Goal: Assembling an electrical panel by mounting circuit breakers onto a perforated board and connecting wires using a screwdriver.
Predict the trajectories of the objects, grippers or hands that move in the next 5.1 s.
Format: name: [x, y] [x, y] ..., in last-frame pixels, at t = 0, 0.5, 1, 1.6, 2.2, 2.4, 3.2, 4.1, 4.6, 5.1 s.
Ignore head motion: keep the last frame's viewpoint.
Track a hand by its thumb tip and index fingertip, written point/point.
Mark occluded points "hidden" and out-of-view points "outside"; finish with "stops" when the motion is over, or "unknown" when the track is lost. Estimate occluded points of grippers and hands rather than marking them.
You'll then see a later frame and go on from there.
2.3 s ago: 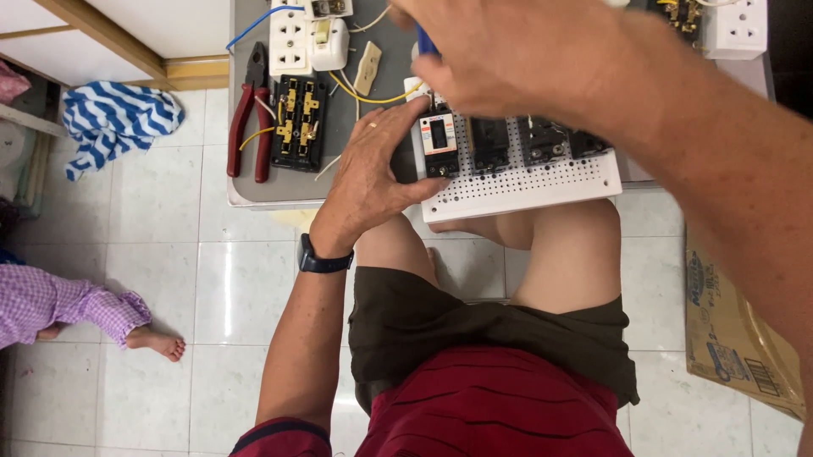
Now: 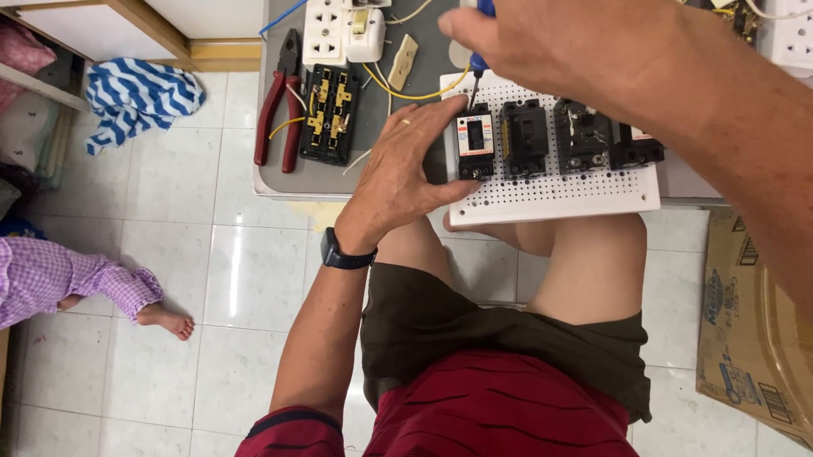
blue-handled screwdriver: [480, 57] [460, 29] [484, 45] [489, 63] [518, 30] [596, 51] [544, 138] [525, 126] [518, 123] [516, 136]
white perforated board with circuit breakers: [550, 150] [548, 149] [545, 143] [540, 133] [522, 130] [520, 132] [535, 135] [528, 140] stops
right hand: [534, 50]/[531, 34] [485, 27]/[504, 46] [473, 65]/[472, 40] [505, 82]/[492, 48] [484, 47]/[524, 48] [553, 76]/[576, 56] [535, 155]/[553, 132] [498, 149]/[561, 106] [492, 143]/[545, 86] [491, 149]/[567, 113]

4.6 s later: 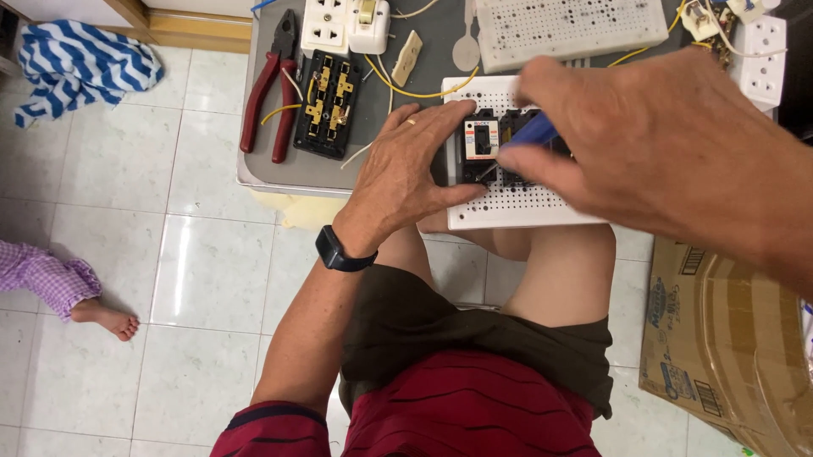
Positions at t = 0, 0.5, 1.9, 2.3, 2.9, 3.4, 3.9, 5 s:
blue-handled screwdriver: [531, 135] [528, 147] [517, 144] [503, 140] [520, 161] [527, 159] [516, 170] [488, 184]
left hand: [482, 192]/[471, 104] [483, 192]/[472, 107] [436, 190]/[473, 112] [444, 190]/[475, 111] [442, 189]/[470, 112] [452, 193]/[463, 111] [450, 199]/[460, 111] [465, 211]/[469, 113]
right hand: [504, 151]/[560, 101] [501, 158]/[580, 130] [490, 160]/[545, 123] [487, 158]/[549, 123] [516, 173]/[579, 156] [524, 166]/[567, 151] [540, 198]/[534, 152] [542, 174]/[563, 188]

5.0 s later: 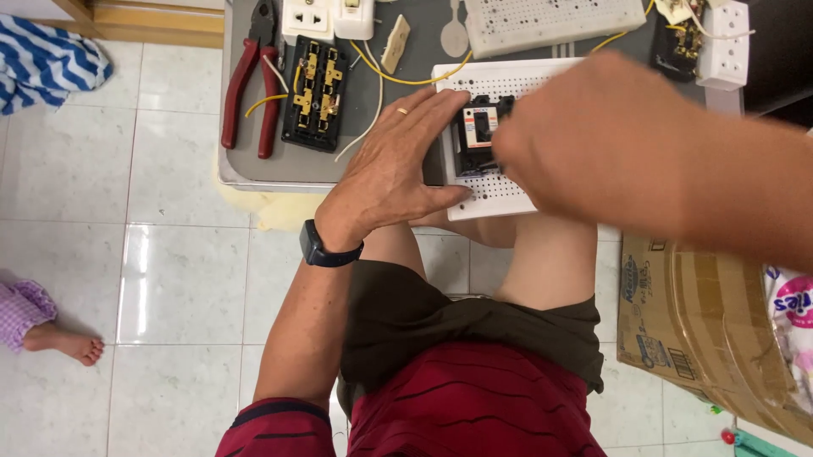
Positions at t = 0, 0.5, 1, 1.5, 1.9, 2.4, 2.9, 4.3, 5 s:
blue-handled screwdriver: [489, 168] [492, 162] [516, 148] [516, 147] [530, 151] hidden hidden hidden [531, 139]
left hand: [462, 197]/[465, 96] [466, 195]/[463, 96] [467, 187]/[459, 89] [505, 155]/[500, 146] [517, 179]/[506, 111] [487, 188]/[479, 90] [477, 179]/[473, 86] [510, 160]/[512, 128] [503, 154]/[504, 146]
right hand: [544, 155]/[563, 168] [523, 152]/[546, 161] [515, 163]/[538, 147] [522, 162]/[525, 139] [528, 165]/[598, 152] [515, 170]/[569, 160] [505, 165]/[555, 148] [508, 138]/[578, 148] [529, 159]/[520, 122]

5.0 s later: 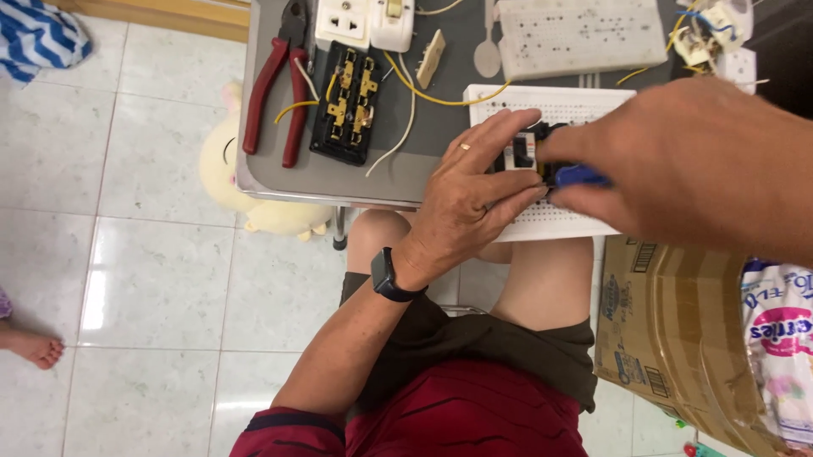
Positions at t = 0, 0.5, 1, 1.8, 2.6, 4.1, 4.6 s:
blue-handled screwdriver: [572, 176] [560, 191] [559, 195] [537, 188] [545, 322] [580, 306] [582, 308]
white perforated board with circuit breakers: [554, 163] [556, 167] [550, 168] [553, 166] [564, 169] [615, 174] outside
left hand: [541, 189]/[541, 180] [537, 194]/[538, 188] [507, 225]/[524, 126] [507, 209]/[524, 122] [525, 227]/[553, 151] [565, 253]/[602, 204] outside
right hand: [568, 196]/[560, 157] [632, 183]/[640, 201] [628, 194]/[620, 203] [546, 177]/[599, 196] [537, 307]/[527, 307] [579, 291]/[558, 294] [582, 297]/[562, 296]

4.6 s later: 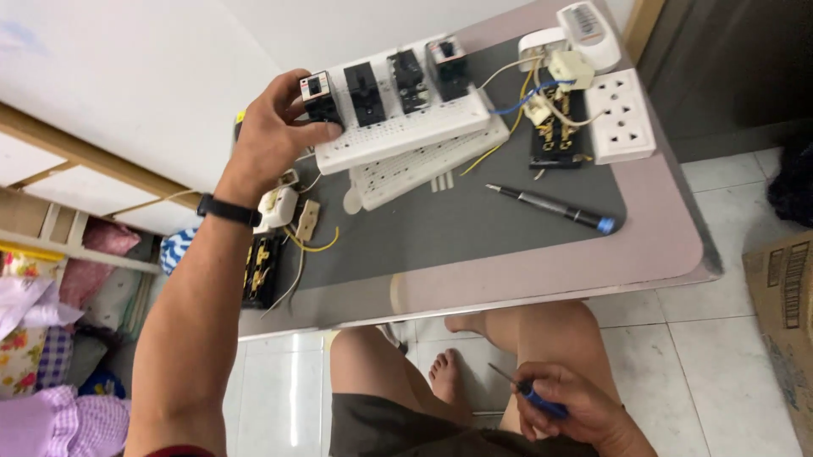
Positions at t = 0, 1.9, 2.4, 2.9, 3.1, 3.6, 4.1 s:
blue-handled screwdriver: [539, 400] hidden hidden hidden [463, 360] [467, 344] [464, 331]
narrow off-white perforated board: [426, 165] [397, 232] [423, 241] [437, 244] stops
left hand: [339, 133]/[321, 82] [474, 284]/[472, 273] [506, 323]/[477, 278] [322, 341]/[295, 323] [217, 309]/[197, 294] [254, 209]/[240, 184] [265, 197]/[274, 168]

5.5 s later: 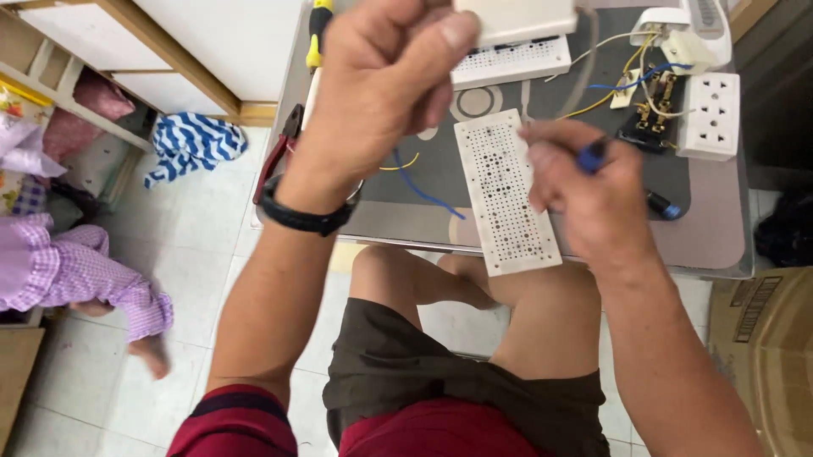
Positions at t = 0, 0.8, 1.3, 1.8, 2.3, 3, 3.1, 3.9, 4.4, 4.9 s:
blue-handled screwdriver: [591, 156] [557, 101] [529, 118] [545, 146] [592, 290] [551, 285] [555, 291] [535, 369] [565, 296] [528, 185]
narrow off-white perforated board: [506, 193] [506, 193] [506, 193] [506, 193] [506, 193] [490, 199] [491, 197] [465, 233] [484, 197] [489, 212]
white fuse holder with wires: [514, 19] outside [505, 3] [525, 14] [561, 45] outside outside [447, 46] [474, 34] [505, 89]
short white wire: [587, 63] [555, 45] [570, 53] [591, 57] [613, 81] [571, 58] [587, 53] [581, 249] [548, 182] [529, 144]
left hand: [465, 22]/[449, 58] outside [476, 10]/outside [502, 24]/outside [539, 48]/[545, 17] [478, 12]/outside [480, 10]/outside [418, 83]/[415, 41] [460, 60]/[460, 36] [496, 100]/[492, 74]
right hand: [533, 155]/[528, 131] [532, 94]/[534, 113] [506, 113]/[512, 112] [521, 137]/[534, 143] [558, 274]/[565, 310] [515, 275]/[524, 320] [516, 278]/[521, 322] [488, 346]/[463, 364] [530, 273]/[551, 238] [510, 178]/[530, 140]

